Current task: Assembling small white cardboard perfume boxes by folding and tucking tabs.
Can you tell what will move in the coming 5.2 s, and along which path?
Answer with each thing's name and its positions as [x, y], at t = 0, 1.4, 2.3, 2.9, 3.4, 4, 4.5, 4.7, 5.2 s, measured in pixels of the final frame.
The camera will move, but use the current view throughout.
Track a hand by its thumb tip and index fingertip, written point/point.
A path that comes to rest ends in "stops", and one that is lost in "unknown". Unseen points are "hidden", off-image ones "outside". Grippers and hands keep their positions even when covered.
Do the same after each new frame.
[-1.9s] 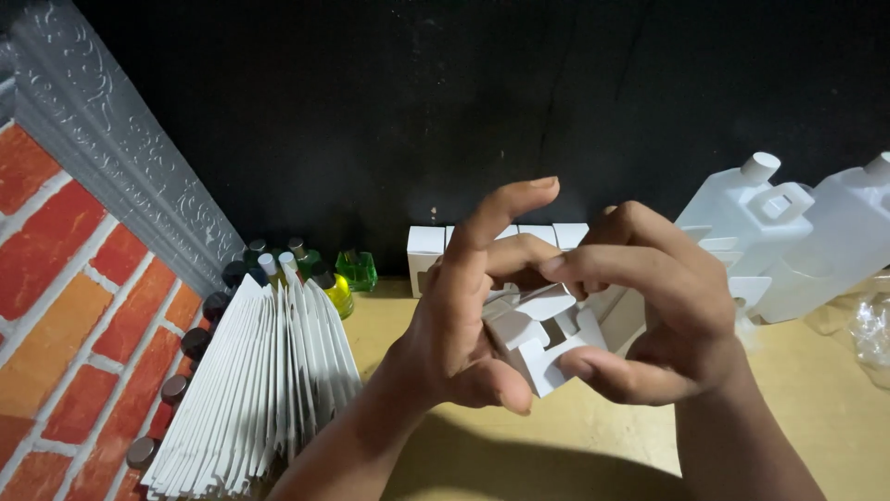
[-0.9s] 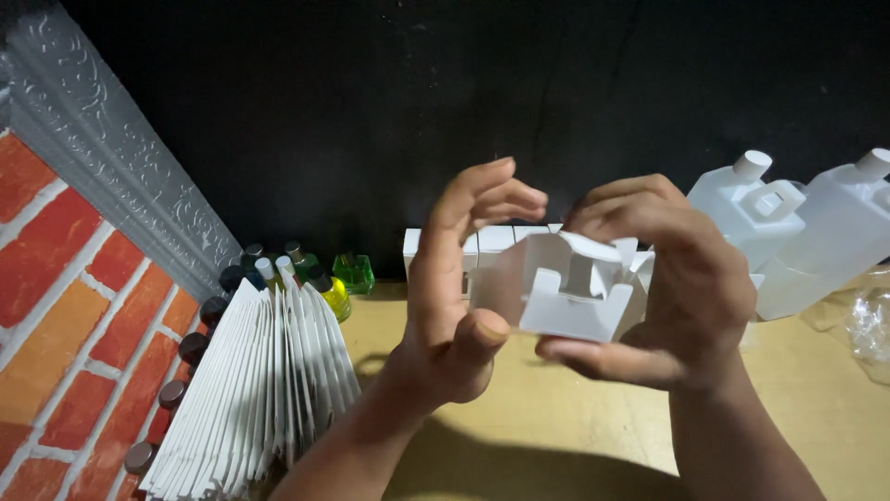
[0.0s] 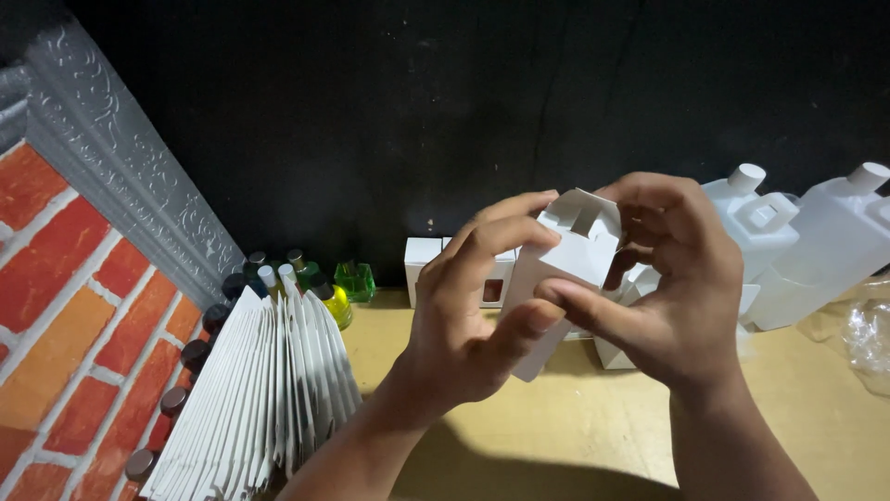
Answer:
small white cardboard perfume box: [559, 276] [505, 394] [508, 450] [512, 466] [514, 441] [511, 456] stops
left hand: [545, 312]/[548, 234] [508, 438]/[488, 375] [490, 478]/[486, 440] outside/[492, 458] [502, 487]/[493, 448] outside/[491, 449] outside/[487, 453] outside/[485, 448] outside/[482, 445]
right hand: [547, 293]/[606, 204] [510, 426]/[538, 369] [527, 497]/[523, 417] outside/[519, 442] [520, 489]/[530, 431] outside/[522, 452] outside/[519, 456] outside/[514, 445] outside/[517, 444]

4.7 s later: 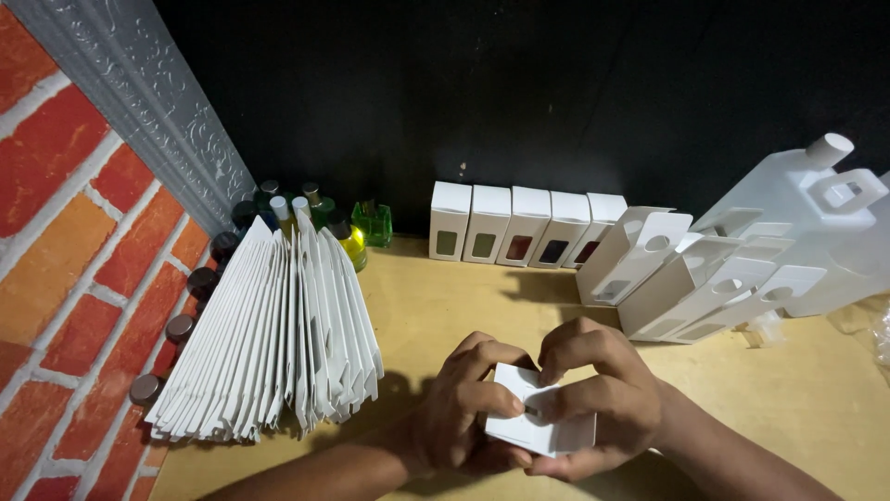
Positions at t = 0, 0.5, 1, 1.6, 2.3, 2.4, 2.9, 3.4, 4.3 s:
small white cardboard perfume box: [538, 413] [536, 412] [532, 402] [531, 399] [526, 394] [524, 392] [526, 401] [527, 402] [536, 410]
left hand: [521, 462]/[513, 406] [523, 462]/[510, 403] [538, 452]/[509, 393] [536, 445]/[507, 389] [526, 444]/[510, 391] [525, 442]/[510, 392] [526, 457]/[510, 402] [521, 453]/[518, 410] [536, 459]/[524, 416]
right hand: [531, 466]/[543, 405] [534, 464]/[546, 405] [571, 479]/[523, 380] [558, 463]/[524, 374] [560, 444]/[579, 388] [564, 438]/[566, 384] [556, 446]/[534, 369] [551, 452]/[532, 366] [566, 454]/[550, 413]

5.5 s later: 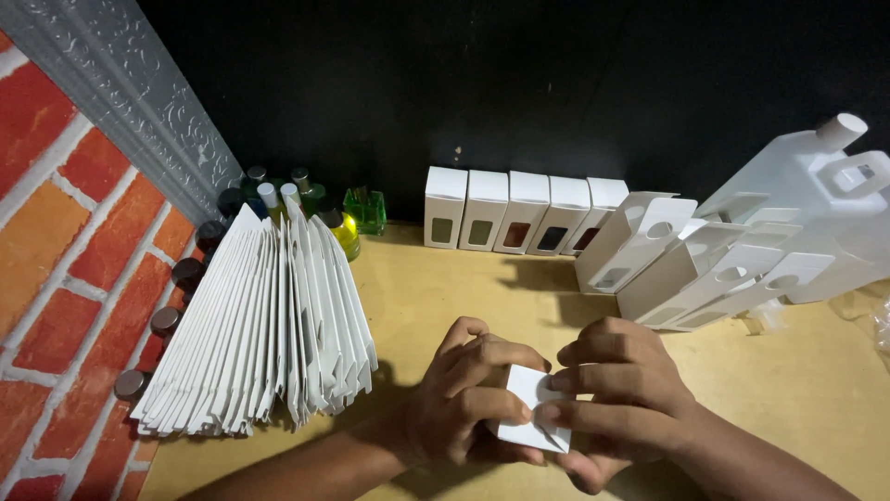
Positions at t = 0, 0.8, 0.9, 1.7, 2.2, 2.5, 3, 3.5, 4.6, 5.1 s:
small white cardboard perfume box: [535, 409] [530, 404] [528, 403] [527, 398] [519, 387] [519, 395] [518, 394] [521, 400] [516, 371] [529, 352]
left hand: [535, 461]/[522, 413] [531, 460]/[513, 409] [533, 460]/[512, 409] [530, 454]/[512, 402] [519, 434]/[504, 383] [514, 445]/[508, 396] [520, 446]/[496, 388] [527, 450]/[504, 396] [512, 377]/[510, 317] [543, 394]/[504, 338]
right hand: [556, 452]/[549, 408] [555, 452]/[537, 406] [556, 452]/[557, 399] [555, 449]/[557, 404] [542, 436]/[547, 386] [540, 447]/[544, 395] [538, 442]/[557, 394] [545, 446]/[542, 402] [558, 357]/[552, 319] [572, 386]/[565, 322]

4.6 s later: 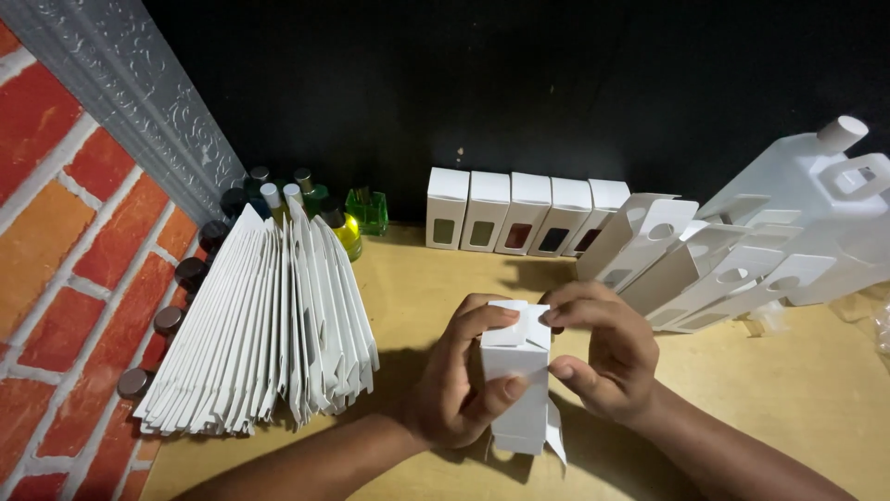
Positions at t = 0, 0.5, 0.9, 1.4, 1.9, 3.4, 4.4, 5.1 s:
small white cardboard perfume box: [517, 373] [531, 354] [541, 359] [525, 380] [536, 383] [537, 400] [544, 408] [541, 406]
left hand: [514, 379]/[512, 319] [545, 396]/[506, 340] [550, 396]/[518, 358] [494, 390]/[507, 311] [530, 423]/[525, 326] [529, 438]/[525, 372] [540, 449]/[544, 339] [532, 456]/[547, 347]
right hand: [560, 359]/[554, 321] [574, 387]/[566, 324] [576, 394]/[563, 327] [555, 391]/[563, 335] [585, 405]/[594, 347] [623, 484]/[572, 406] [592, 425]/[563, 396] [647, 474]/[563, 426]

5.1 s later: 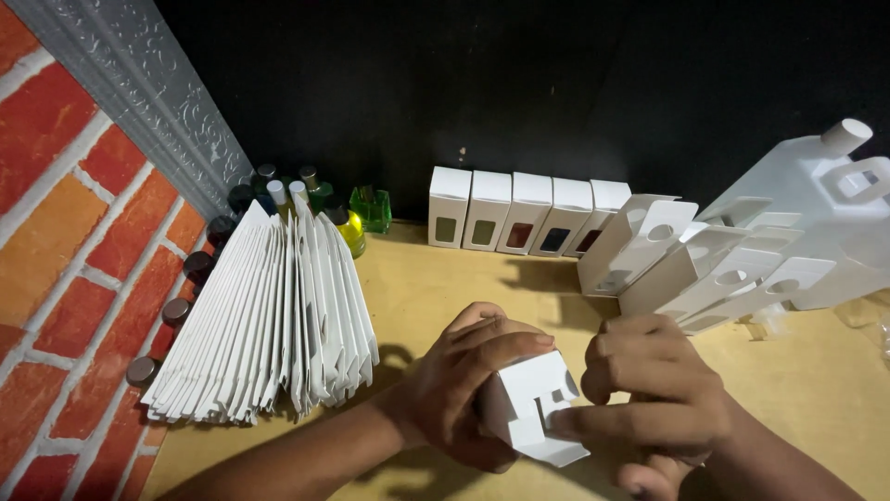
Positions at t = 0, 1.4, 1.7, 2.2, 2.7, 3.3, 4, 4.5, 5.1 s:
small white cardboard perfume box: [533, 405] [533, 386] [538, 391] [529, 404] [529, 407] [509, 412] [513, 419] [513, 411] [519, 405]
left hand: [524, 454]/[541, 348] [514, 436]/[539, 346] [499, 416]/[541, 338] [491, 429]/[540, 366] [490, 430]/[525, 383] [491, 402]/[501, 379] [489, 407]/[505, 387] [493, 408]/[506, 377] [482, 427]/[504, 371]
right hand: [631, 473]/[554, 425] [591, 444]/[592, 393] [567, 450]/[543, 407] [556, 446]/[563, 399] [555, 444]/[535, 399] [544, 451]/[535, 404] [558, 459]/[524, 413] [558, 433]/[539, 383] [558, 459]/[511, 414]

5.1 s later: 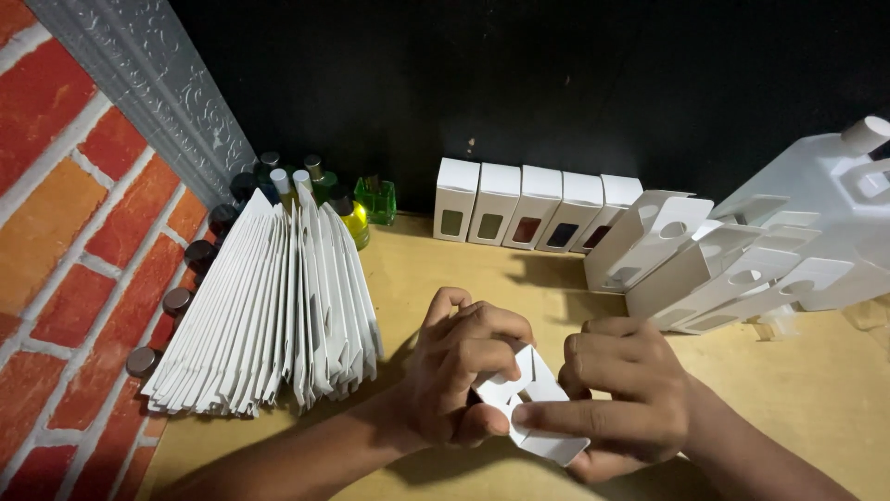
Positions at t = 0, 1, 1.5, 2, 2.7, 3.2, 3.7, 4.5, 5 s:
small white cardboard perfume box: [530, 404] [529, 377] [533, 398] [529, 399] [545, 401] [535, 375] [541, 397] [533, 390] [521, 357]
left hand: [494, 426]/[514, 368] [526, 426]/[513, 358] [532, 440]/[517, 370] [534, 442]/[513, 373] [564, 470]/[532, 381] [555, 445]/[518, 359] [557, 468]/[517, 379] [550, 463]/[507, 373] [535, 405]/[507, 345]
right hand: [569, 459]/[520, 412] [569, 404]/[589, 360] [575, 418]/[549, 382] [560, 419]/[540, 387] [572, 374]/[563, 356] [612, 398]/[578, 341] [575, 452]/[562, 386] [556, 433]/[549, 392] [549, 394]/[526, 295]

